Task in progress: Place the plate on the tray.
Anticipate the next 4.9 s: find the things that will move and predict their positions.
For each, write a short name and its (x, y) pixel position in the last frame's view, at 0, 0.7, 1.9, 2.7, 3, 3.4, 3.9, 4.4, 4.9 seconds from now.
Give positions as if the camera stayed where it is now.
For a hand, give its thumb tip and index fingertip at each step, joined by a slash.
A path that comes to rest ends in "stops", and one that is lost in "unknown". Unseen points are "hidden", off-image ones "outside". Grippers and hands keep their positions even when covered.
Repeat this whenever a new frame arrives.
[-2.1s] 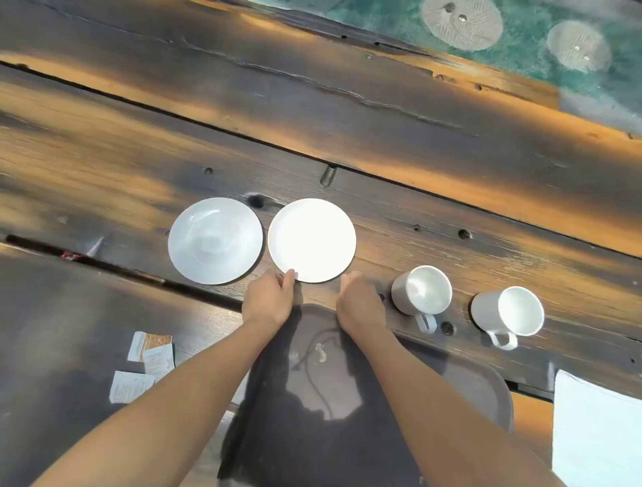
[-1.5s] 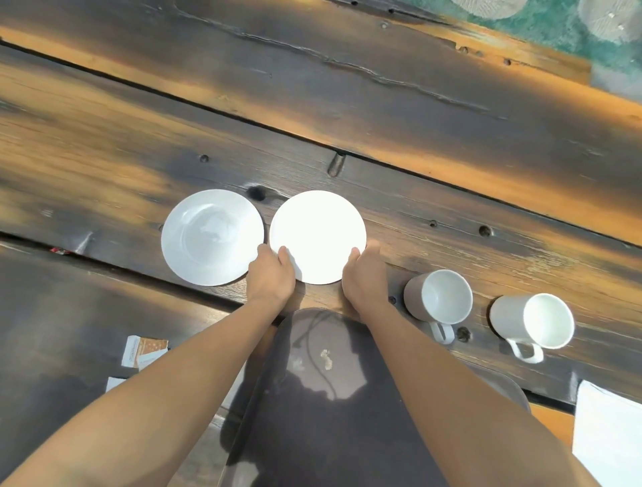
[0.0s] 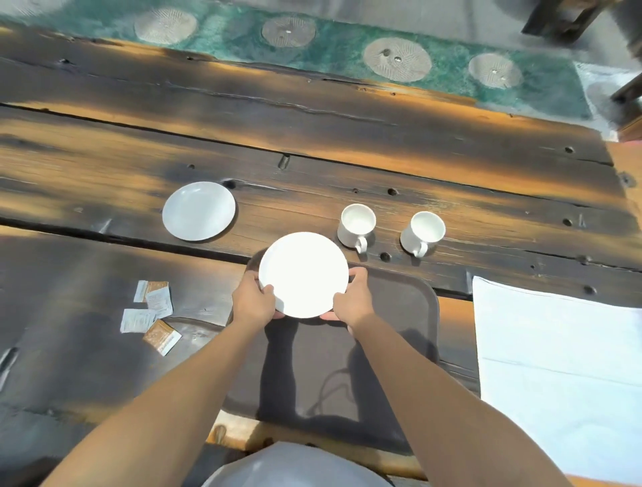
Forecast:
white plate: (304, 274) (374, 345) (388, 321) stops
left hand: (268, 287)/(261, 278) (336, 359)/(329, 343) (354, 330)/(350, 317) (357, 325)/(354, 315) (357, 326)/(358, 317) (357, 319)/(357, 319) (356, 317)/(353, 324) (352, 343)/(355, 353) (316, 389)/(313, 386)
right hand: (338, 303)/(342, 276) (412, 376)/(412, 348) (423, 350)/(424, 328) (423, 347)/(424, 324) (422, 345)/(424, 325) (423, 342)/(425, 329) (416, 339)/(418, 332) (428, 362)/(420, 361) (381, 391)/(381, 393)

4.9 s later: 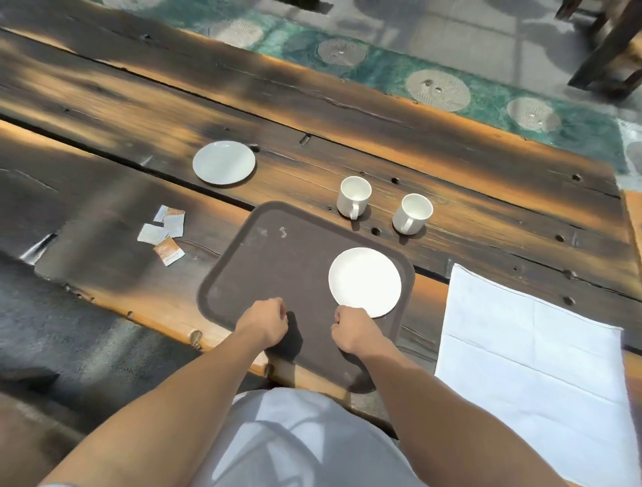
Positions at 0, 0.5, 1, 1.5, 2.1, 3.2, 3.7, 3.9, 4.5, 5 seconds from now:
white plate: (224, 163) (224, 163) (224, 163) (224, 163) (224, 163) (223, 165) (220, 175) (223, 187) (244, 204) (261, 218)
left hand: (284, 311)/(282, 312) (250, 292)/(248, 295) (208, 227)/(207, 231) (196, 192)/(195, 198) (196, 171)/(190, 170) (191, 168)/(194, 162) (184, 178)/(189, 172) (186, 191)/(192, 181) (208, 206)/(212, 194) (226, 215)/(231, 205)
right hand: (340, 325)/(340, 327) (303, 306)/(304, 304) (242, 245)/(252, 242) (225, 205)/(235, 204) (235, 188)/(245, 189) (245, 189)/(251, 176) (246, 201)/(252, 186) (250, 212)/(255, 197) (267, 233)/(272, 219) (283, 247)/(288, 235)

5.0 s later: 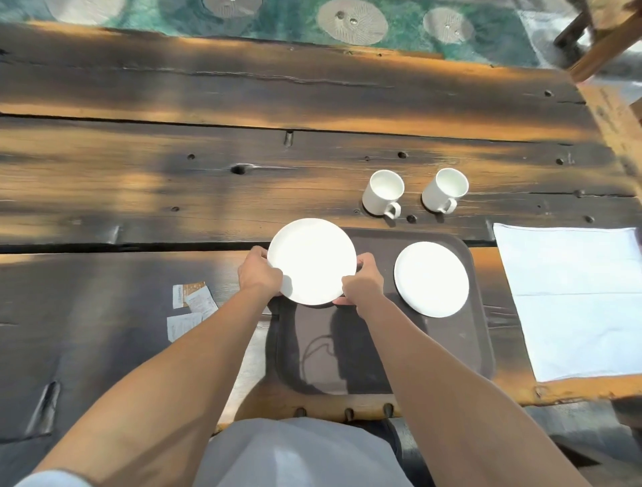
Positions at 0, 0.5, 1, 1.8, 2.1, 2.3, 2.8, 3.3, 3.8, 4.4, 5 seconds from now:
white plate: (312, 261) (339, 268) (354, 271) (351, 270) (350, 271) (350, 270) (349, 271) (351, 273) (353, 274) (347, 270) (347, 270)
left hand: (270, 273)/(269, 258) (298, 282)/(297, 268) (319, 280)/(317, 266) (317, 281)/(315, 269) (315, 282)/(316, 272) (314, 283)/(316, 272) (313, 283)/(314, 272) (319, 289)/(317, 276) (321, 286)/(310, 268) (378, 293)/(372, 288) (441, 338)/(434, 328)
right hand: (351, 284)/(349, 268) (377, 291)/(376, 274) (394, 290)/(389, 277) (390, 285)/(386, 273) (392, 284)/(386, 273) (391, 284)/(384, 273) (389, 282)/(386, 273) (395, 283)/(387, 276) (397, 289)/(391, 270) (444, 299)/(439, 293) (484, 337)/(478, 329)

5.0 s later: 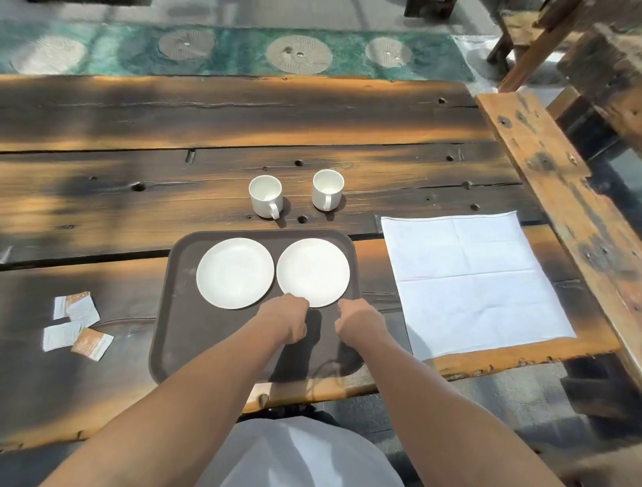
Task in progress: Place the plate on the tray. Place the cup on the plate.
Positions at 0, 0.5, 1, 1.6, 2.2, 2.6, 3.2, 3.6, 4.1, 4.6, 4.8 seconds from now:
white cup with handle: (327, 189) (327, 189) (327, 189) (327, 189) (327, 189) (326, 188) (329, 190) (326, 202) (326, 222) (325, 251) (324, 250)
left hand: (297, 322)/(297, 314) (283, 322)/(282, 314) (284, 299)/(284, 292) (316, 233)/(310, 226) (318, 206)/(306, 197) (331, 201)/(315, 181) (338, 205)/(324, 181) (334, 217)/(318, 197) (333, 239)/(319, 218) (337, 271)/(319, 241) (334, 272)/(316, 242)
right hand: (344, 318)/(344, 312) (319, 322)/(321, 311) (330, 307)/(337, 301) (355, 241)/(355, 239) (346, 208)/(355, 196) (333, 210)/(338, 184) (332, 207)/(335, 192) (330, 220)/(330, 203) (332, 243)/(330, 224) (328, 274)/(327, 250) (329, 275)/(328, 251)

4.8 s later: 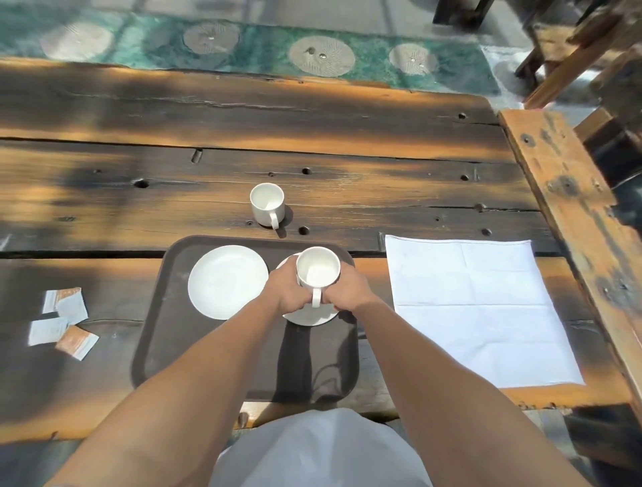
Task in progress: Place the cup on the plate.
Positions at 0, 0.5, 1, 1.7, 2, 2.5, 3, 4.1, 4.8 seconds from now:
left hand: (325, 295)/(311, 260) (314, 300)/(304, 274) (316, 295)/(301, 273) (313, 298)/(299, 272) (310, 296)/(296, 274) (298, 299)/(293, 281) (259, 332)/(263, 326) (251, 233)/(248, 226) (270, 218)/(247, 193)
right hand: (321, 297)/(323, 271) (321, 305)/(326, 281) (324, 299)/(325, 276) (325, 295)/(326, 269) (323, 298)/(324, 269) (331, 296)/(337, 270) (300, 332)/(310, 330) (289, 229)/(288, 231) (272, 224)/(283, 194)

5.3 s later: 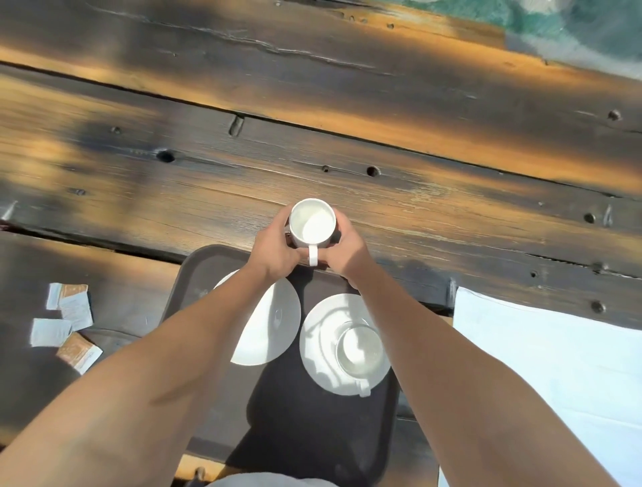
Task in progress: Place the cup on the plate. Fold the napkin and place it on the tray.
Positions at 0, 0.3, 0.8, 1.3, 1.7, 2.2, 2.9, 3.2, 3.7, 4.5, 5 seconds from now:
white cup with handle: (312, 226) (294, 239) (258, 287) (243, 338) (247, 324) stops
left hand: (315, 254)/(304, 208) (295, 268)/(282, 219) (262, 325)/(240, 269) (249, 378)/(218, 331) (252, 356)/(220, 321) (255, 351)/(225, 313) (206, 368)/(196, 338) (175, 413)/(172, 401) (190, 446)/(190, 444) (474, 466)/(470, 469) (515, 406)/(509, 406)
right hand: (294, 252)/(320, 208) (281, 274)/(301, 223) (256, 333)/(267, 271) (250, 377)/(254, 313) (260, 355)/(255, 302) (255, 356)/(253, 302) (262, 365)/(281, 322) (256, 418)/(272, 398) (283, 467)/(291, 453) (560, 483)/(550, 474) (640, 459)/(626, 454)

